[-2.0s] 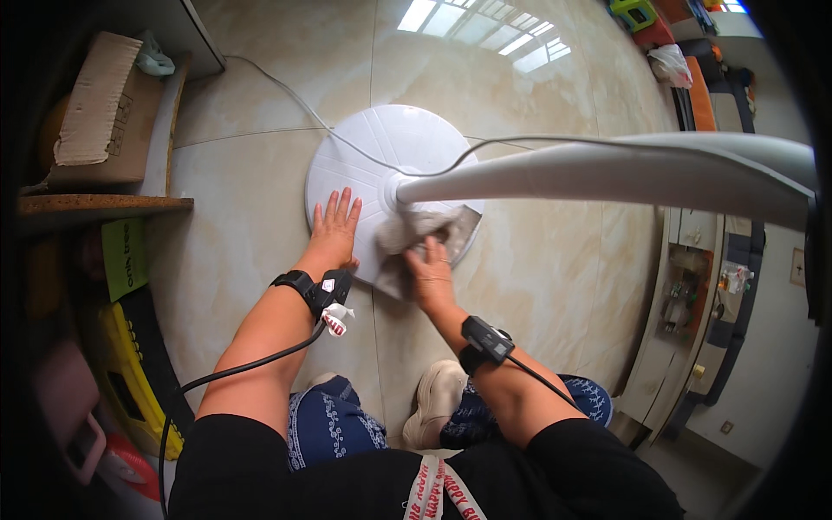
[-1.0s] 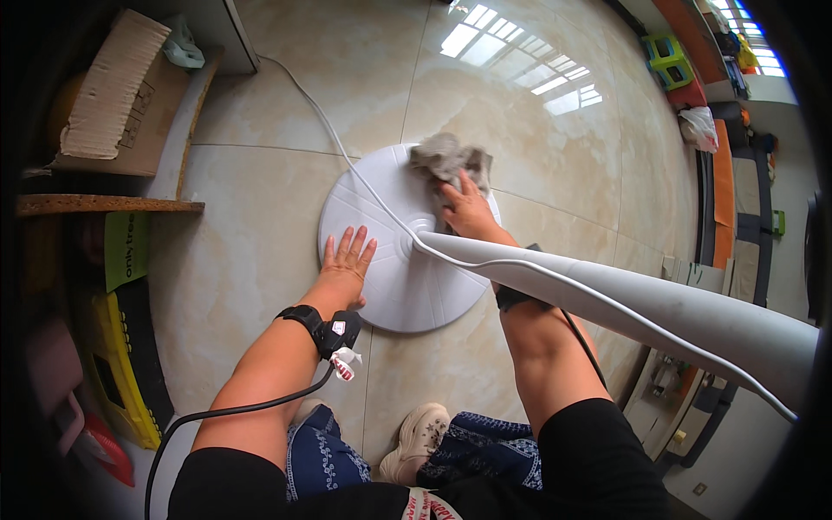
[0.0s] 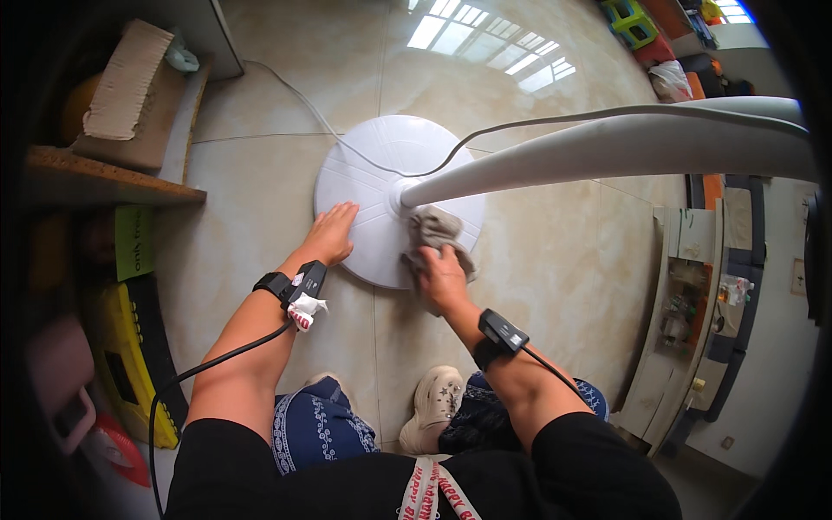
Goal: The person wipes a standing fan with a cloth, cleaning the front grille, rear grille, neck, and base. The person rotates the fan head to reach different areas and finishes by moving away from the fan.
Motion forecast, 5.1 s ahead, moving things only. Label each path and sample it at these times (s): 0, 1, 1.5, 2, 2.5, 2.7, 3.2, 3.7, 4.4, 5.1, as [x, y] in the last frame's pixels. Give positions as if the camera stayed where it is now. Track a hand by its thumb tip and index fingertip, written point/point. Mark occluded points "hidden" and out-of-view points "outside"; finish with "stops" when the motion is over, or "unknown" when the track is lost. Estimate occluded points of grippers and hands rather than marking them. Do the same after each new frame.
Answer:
gray-beige cleaning cloth: [437, 242] [380, 326] [476, 216] [728, 193] [561, 141] [700, 78] [589, 91] [441, 182] [649, 75] [604, 113]
left hand: [344, 240]/[354, 203] [458, 230]/[453, 168] [407, 187]/[397, 148] [514, 241]/[523, 147] [490, 238]/[487, 181] [493, 237]/[498, 147] [474, 238]/[487, 158] [442, 206]/[421, 153] [513, 212]/[483, 132] [486, 188]/[470, 140]
right hand: [425, 274]/[419, 252] [363, 298]/[346, 279] [519, 203]/[525, 181] [793, 245]/[785, 161] [578, 172]/[638, 118] [722, 137]/[766, 118] [581, 132]/[660, 126] [450, 194]/[487, 167] [759, 150]/[681, 46] [684, 131]/[642, 73]

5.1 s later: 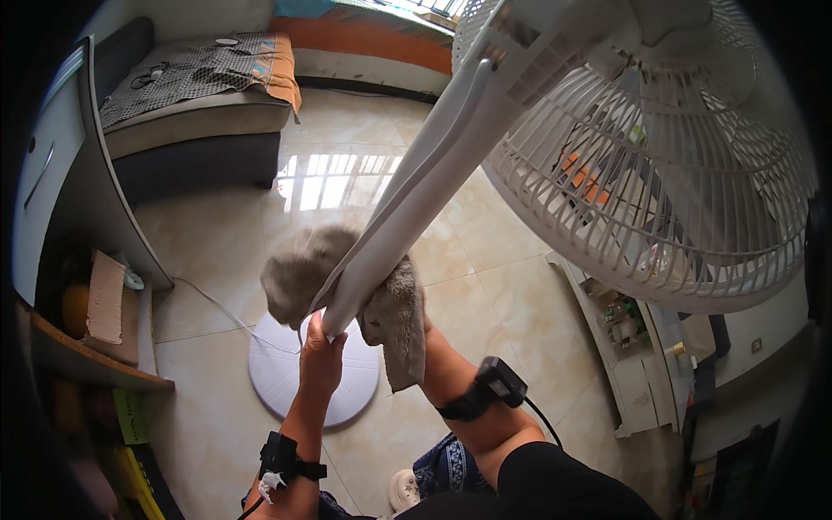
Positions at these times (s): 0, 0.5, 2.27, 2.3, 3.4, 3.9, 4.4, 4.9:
gray-beige cleaning cloth: [341, 283] [320, 309] [633, 215] [672, 193] [709, 188] [652, 227] [660, 144] [616, 196]
white standing fan: [462, 136] [462, 136] [533, 76] [539, 64] [486, 50] [484, 60] [472, 65] [447, 45]
left hand: [342, 337]/[320, 311] [353, 337]/[338, 302] [583, 180]/[619, 86] [624, 167]/[670, 93] [676, 120]/[701, 101] [598, 181]/[650, 111] [663, 250]/[714, 187] [589, 281]/[585, 133]
right hand: [401, 253]/[360, 238] [328, 319]/[372, 272] [600, 356]/[617, 268] [606, 353]/[625, 263] [642, 292]/[646, 236] [646, 300]/[658, 242] [658, 288]/[655, 224] [650, 296]/[649, 234]

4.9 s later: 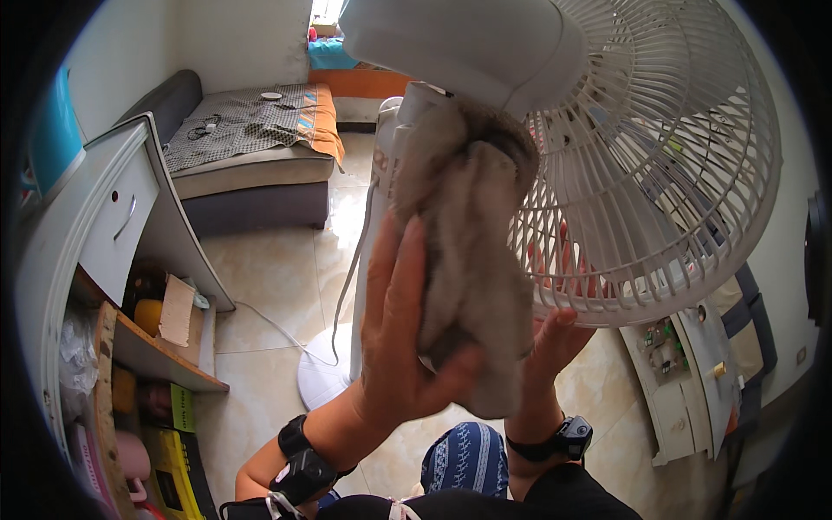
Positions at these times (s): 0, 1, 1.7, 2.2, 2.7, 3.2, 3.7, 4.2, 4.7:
gray-beige cleaning cloth: [468, 247] [455, 324] [341, 151] [337, 204] [336, 130] [336, 177] [339, 122] [343, 150] [338, 272]
white standing fan: [410, 136] [413, 157] [409, 159] [406, 163] [404, 156] [412, 160] stops
left hand: [462, 301]/[427, 218] [443, 322]/[460, 273] [347, 132]/[362, 118] [346, 159]/[369, 168] [350, 118]/[358, 97] [345, 166]/[362, 154] [357, 99]/[371, 83] [346, 154]/[355, 131] [365, 225]/[372, 234]
right hand: [565, 315]/[602, 260] [557, 315]/[608, 269] [550, 317]/[603, 266] [548, 318]/[611, 268] [548, 310]/[604, 262] [546, 320]/[611, 274] [557, 316]/[610, 265] [552, 322]/[610, 275] [561, 316]/[611, 261]

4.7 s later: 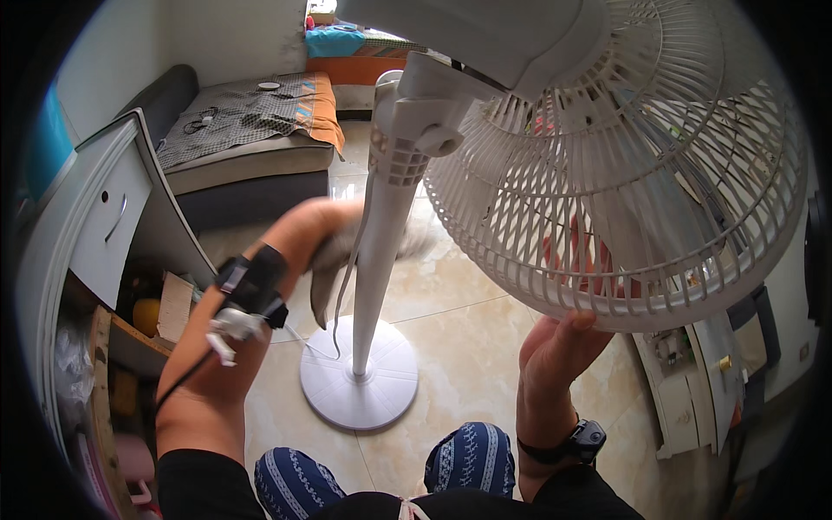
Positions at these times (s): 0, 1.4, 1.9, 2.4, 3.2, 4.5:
gray-beige cleaning cloth: [335, 266] [323, 251] [267, 329] [399, 397] [479, 303] [562, 354]
white standing fan: [416, 143] [400, 143] [422, 152] [366, 158] [391, 148] [351, 102]
left hand: [363, 216]/[371, 225] [311, 223]/[333, 197] [242, 309]/[258, 286] [392, 381]/[392, 352] [447, 291]/[436, 218] [428, 322]/[399, 264]
right hand: [579, 317]/[630, 256] [581, 323]/[633, 262] [578, 344]/[628, 272] [397, 402]/[405, 360] [485, 264]/[492, 234] [499, 359]/[558, 364]

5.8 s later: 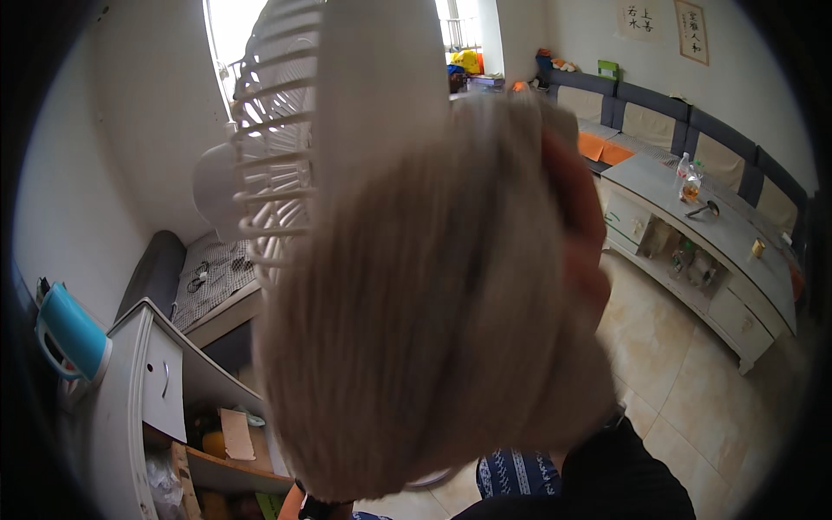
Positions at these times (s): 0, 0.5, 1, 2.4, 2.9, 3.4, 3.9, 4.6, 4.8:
gray-beige cleaning cloth: [435, 305] [472, 59] [440, 146] [451, 378] [509, 241] [403, 117] [406, 211] [416, 329] [432, 295]
white standing fan: [279, 214] [330, 235] [310, 254] [346, 256] [353, 254] [288, 256] [262, 248] [260, 252] [295, 284]
left hand: [378, 362]/[332, 333] [392, 367]/[340, 331] [394, 375]/[353, 342] [412, 366]/[337, 317] [405, 364]/[336, 316] [371, 371]/[327, 336] [346, 371]/[285, 338] [369, 380]/[316, 344] [384, 379]/[347, 350]
right hand: [409, 312]/[451, 270] [442, 44]/[453, 13] [403, 84]/[403, 76] [427, 288]/[391, 296] [422, 261]/[414, 215] [405, 127]/[388, 112] [403, 214]/[397, 188] [398, 345]/[407, 295] [430, 287]/[425, 273]

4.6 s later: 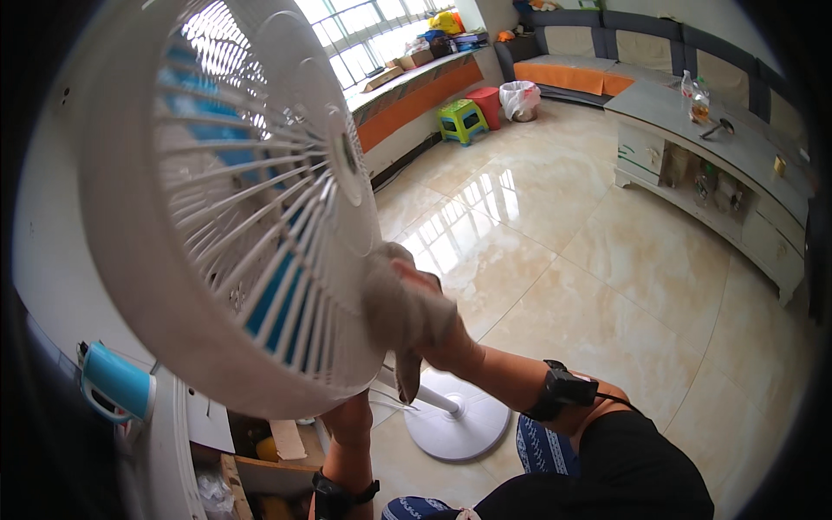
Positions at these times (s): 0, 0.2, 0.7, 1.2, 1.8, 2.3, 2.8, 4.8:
gray-beige cleaning cloth: [403, 312] [428, 270] [449, 398] [410, 337] [396, 324] [428, 361] [456, 385] [685, 363]
white standing fan: [254, 266] [290, 288] [299, 271] [300, 281] stops
left hand: [371, 368]/[313, 342] [387, 365]/[342, 343] [403, 357]/[327, 314] [361, 376]/[321, 361] [404, 381]/[383, 357] [428, 384]/[412, 373] [422, 412]/[396, 397] [647, 439]/[594, 414]
right hand: [389, 330]/[386, 280] [423, 263]/[418, 249] [404, 325]/[396, 316] [401, 361]/[396, 349] [387, 343]/[387, 319] [427, 364]/[424, 349] [448, 392]/[453, 382] [675, 309]/[670, 292]

